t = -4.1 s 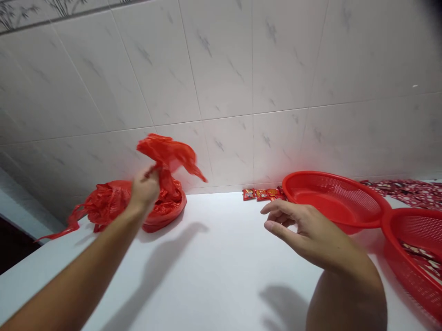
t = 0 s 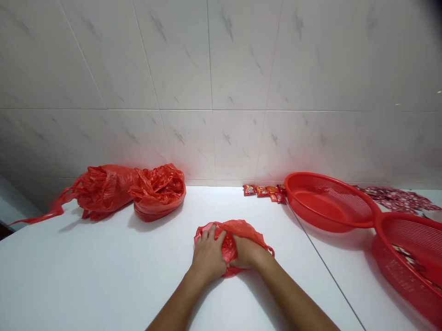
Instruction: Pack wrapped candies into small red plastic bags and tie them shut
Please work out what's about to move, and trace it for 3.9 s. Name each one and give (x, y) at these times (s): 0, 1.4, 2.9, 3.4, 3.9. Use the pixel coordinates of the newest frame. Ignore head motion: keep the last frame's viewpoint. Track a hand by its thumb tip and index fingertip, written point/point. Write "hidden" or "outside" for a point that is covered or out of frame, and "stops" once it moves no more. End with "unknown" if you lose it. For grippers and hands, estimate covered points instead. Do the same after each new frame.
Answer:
small red plastic bag: (233, 243) (236, 250) (245, 263) (244, 266) (242, 260)
left hand: (221, 263)/(224, 233) (223, 267)/(229, 239) (236, 286)/(233, 245) (234, 287)/(232, 245) (233, 281)/(231, 242)
right hand: (233, 267)/(228, 241) (237, 258)/(234, 239) unknown

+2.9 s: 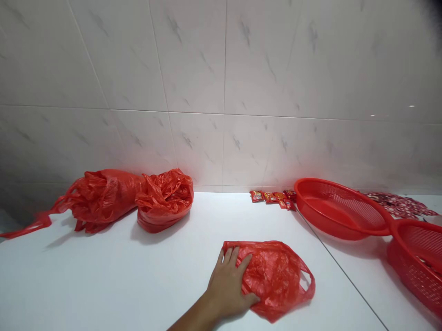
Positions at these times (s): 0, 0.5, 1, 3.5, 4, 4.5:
small red plastic bag: (268, 276) (267, 279) (264, 272) (252, 257) stops
red plastic colander: (421, 262) hidden hidden outside outside outside
bunch of wrapped candies: (428, 267) hidden hidden (257, 249) stops
left hand: (262, 303)/(251, 255) (261, 304)/(250, 256) (258, 298)/(249, 252) (239, 265)/(232, 239) (210, 246)/(223, 235) (211, 235)/(215, 229)

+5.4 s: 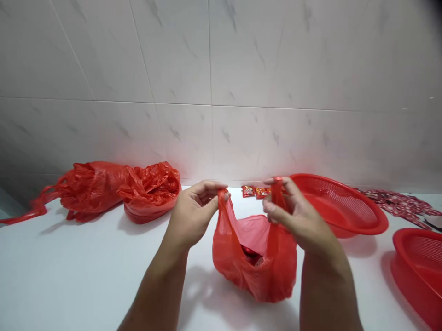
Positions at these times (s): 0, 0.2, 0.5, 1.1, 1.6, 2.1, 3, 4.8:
small red plastic bag: (254, 256) (258, 265) (257, 257) (256, 247) (233, 262) (249, 229) (249, 291) hidden
left hand: (233, 197)/(227, 190) (243, 207)/(248, 203) (239, 210)/(244, 197) (255, 260)/(241, 180) (244, 200)/(251, 193) (228, 198)/(229, 199) (246, 223)/(255, 219) (284, 282)/(281, 269)
right hand: (264, 205)/(263, 187) (234, 247)/(232, 219) (241, 207)/(255, 226) (242, 225)/(245, 231) (247, 211)/(242, 215) (251, 194)/(247, 206) (237, 263)/(255, 287) (279, 211)/(272, 215)

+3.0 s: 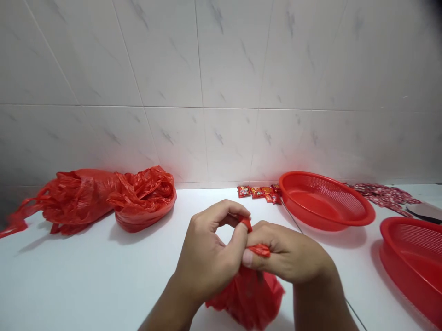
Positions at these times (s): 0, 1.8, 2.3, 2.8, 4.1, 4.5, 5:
small red plastic bag: hidden hidden hidden hidden (251, 205) (291, 198) (284, 238)
open bundle of red plastic bags: (144, 199) (144, 199) (158, 208) (173, 218) (205, 235) (194, 211) (171, 191)
left hand: (243, 224)/(251, 220) (282, 280)/(279, 267) unknown
right hand: (235, 265)/(255, 288) (274, 210)/(267, 214) (365, 207)/(352, 212) (312, 237)/(297, 219) (322, 171)/(303, 181) (373, 177)/(358, 194) (291, 213)/(295, 234)

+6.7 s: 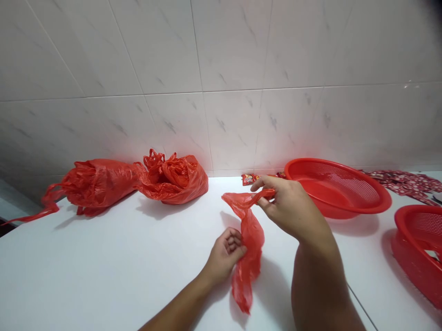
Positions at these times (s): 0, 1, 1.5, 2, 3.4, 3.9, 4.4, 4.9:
small red plastic bag: (249, 244) (227, 221) (216, 225) (238, 258) (245, 245) (244, 242) (245, 245) (242, 254)
red plastic colander: (422, 248) (422, 248) (422, 248) (422, 248) (422, 248) (419, 226) (415, 198) (247, 180)
bunch of wrapped candies: (434, 256) (434, 256) (434, 256) (434, 256) hidden hidden (326, 193) (233, 197)
left hand: (248, 248)/(241, 243) (199, 223)/(196, 222) (239, 243)/(245, 245) (212, 267)/(229, 243) (224, 270)/(230, 228) (223, 260)/(231, 225) (220, 263)/(231, 227) (222, 270)/(234, 228)

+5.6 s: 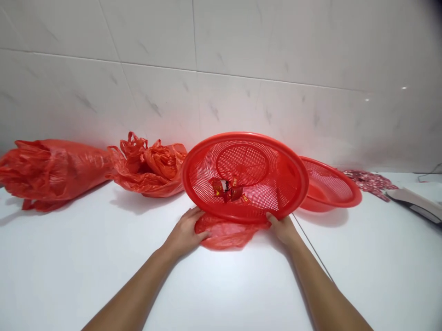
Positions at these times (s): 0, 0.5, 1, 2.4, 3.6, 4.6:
small red plastic bag: (228, 233) (230, 230) (231, 223) (231, 223) (226, 222) (230, 199)
red plastic colander: (244, 177) (233, 178) (298, 166) (417, 259) stops
bunch of wrapped candies: (229, 190) (229, 218) (228, 218) (228, 218) (226, 218) (218, 215)
left hand: (210, 233)/(212, 211) (213, 233)/(212, 207) (210, 233)/(210, 205) (210, 233)/(209, 204) (193, 209)/(186, 207) (188, 143)/(178, 132)
right hand: (266, 212)/(264, 212) (265, 213)/(266, 203) (294, 203)/(305, 193) (325, 204)/(319, 212) (263, 211)/(264, 217) (297, 151)/(288, 150)

